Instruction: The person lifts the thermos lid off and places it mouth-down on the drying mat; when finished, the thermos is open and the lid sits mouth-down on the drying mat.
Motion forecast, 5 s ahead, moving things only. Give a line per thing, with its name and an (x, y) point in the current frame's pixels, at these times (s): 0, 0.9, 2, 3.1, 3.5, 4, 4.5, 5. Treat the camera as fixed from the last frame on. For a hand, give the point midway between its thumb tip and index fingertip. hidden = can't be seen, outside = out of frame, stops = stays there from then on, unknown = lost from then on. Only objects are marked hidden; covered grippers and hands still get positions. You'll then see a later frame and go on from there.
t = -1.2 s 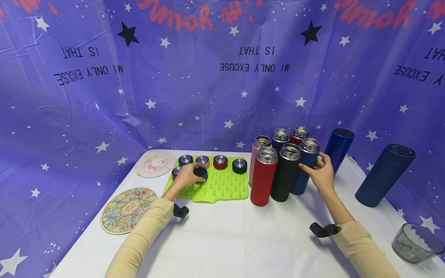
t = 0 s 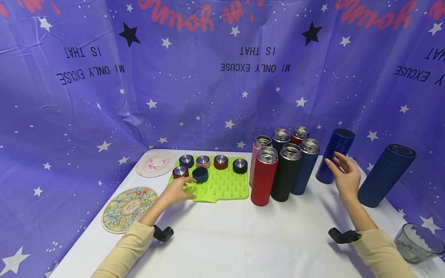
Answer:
glossy blue thermos body: (332, 158) (333, 159) (337, 163) (322, 188) (289, 197) (265, 195) (260, 195) (261, 193)
glossy blue thermos lid: (343, 137) (344, 136) (347, 137) (327, 156) (287, 167) (253, 171) (236, 185) (234, 186)
left hand: (194, 189) (193, 195) (193, 195) (213, 176) (227, 171) (238, 172) (241, 188) (239, 191)
right hand: (332, 156) (345, 148) (345, 148) (328, 173) (291, 183) (261, 185) (250, 194) (251, 194)

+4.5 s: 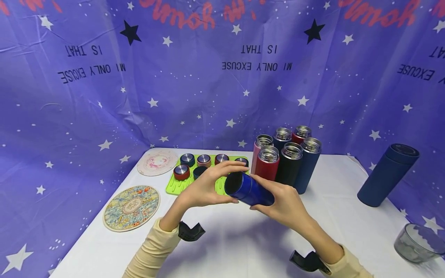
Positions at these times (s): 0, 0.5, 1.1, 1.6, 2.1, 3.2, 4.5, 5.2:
glossy blue thermos body: (261, 195) (263, 194) (266, 197) (268, 192) (271, 191) (272, 192) (272, 191) (270, 196)

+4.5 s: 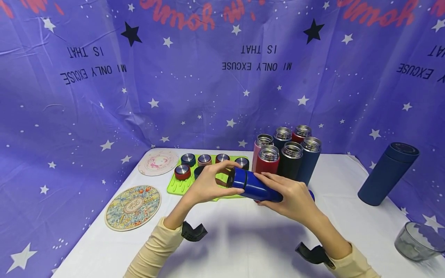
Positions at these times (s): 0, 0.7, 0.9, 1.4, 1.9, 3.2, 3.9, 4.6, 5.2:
glossy blue thermos body: (273, 190) (270, 195) (270, 193) (273, 189) (272, 194) (272, 186) (294, 184) (326, 176) (345, 164)
glossy blue thermos lid: (238, 178) (238, 184) (237, 183) (237, 178) (239, 182) (232, 172) (225, 172) stops
left hand: (240, 180) (239, 187) (238, 186) (238, 176) (240, 185) (233, 172) (227, 173) stops
right hand: (257, 192) (259, 193) (258, 193) (256, 191) (260, 193) (267, 185) (293, 175) (332, 167) (352, 157)

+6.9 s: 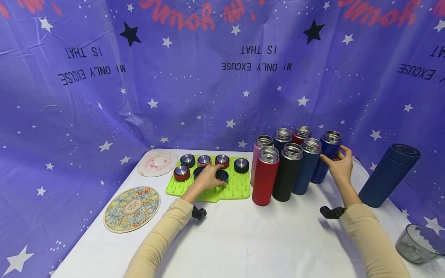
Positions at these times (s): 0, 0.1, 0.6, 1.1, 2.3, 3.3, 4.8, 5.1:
matte navy thermos body: (385, 180) (385, 180) (385, 180) (385, 180) (385, 180) (382, 182) (329, 196) (303, 199)
matte navy thermos lid: (405, 153) (405, 153) (405, 153) (405, 153) (405, 153) (403, 154) (337, 162) (304, 168)
left hand: (224, 175) (224, 176) (219, 177) (202, 188) (195, 195) (195, 195) (220, 177) (234, 177)
right hand: (331, 150) (331, 150) (338, 150) (354, 155) (413, 160) (399, 162) (335, 174) (305, 181)

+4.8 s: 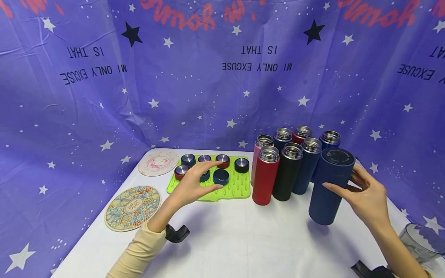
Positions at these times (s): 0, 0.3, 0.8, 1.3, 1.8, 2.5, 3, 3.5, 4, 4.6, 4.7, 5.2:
matte navy thermos body: (328, 193) (303, 197) (278, 199) (272, 198) (273, 196) (270, 193) (271, 191) (269, 189) (269, 194) stops
matte navy thermos lid: (337, 161) (304, 167) (260, 181) (252, 186) (245, 180) (239, 180) (237, 177) (235, 179) stops
left hand: (221, 176) (234, 176) (255, 182) (259, 191) (250, 183) (242, 183) (241, 177) (240, 180) (238, 183) (237, 185) (237, 185) (239, 182)
right hand: (335, 174) (305, 180) (268, 190) (261, 195) (267, 189) (266, 195) (267, 191) (268, 191) (266, 196) stops

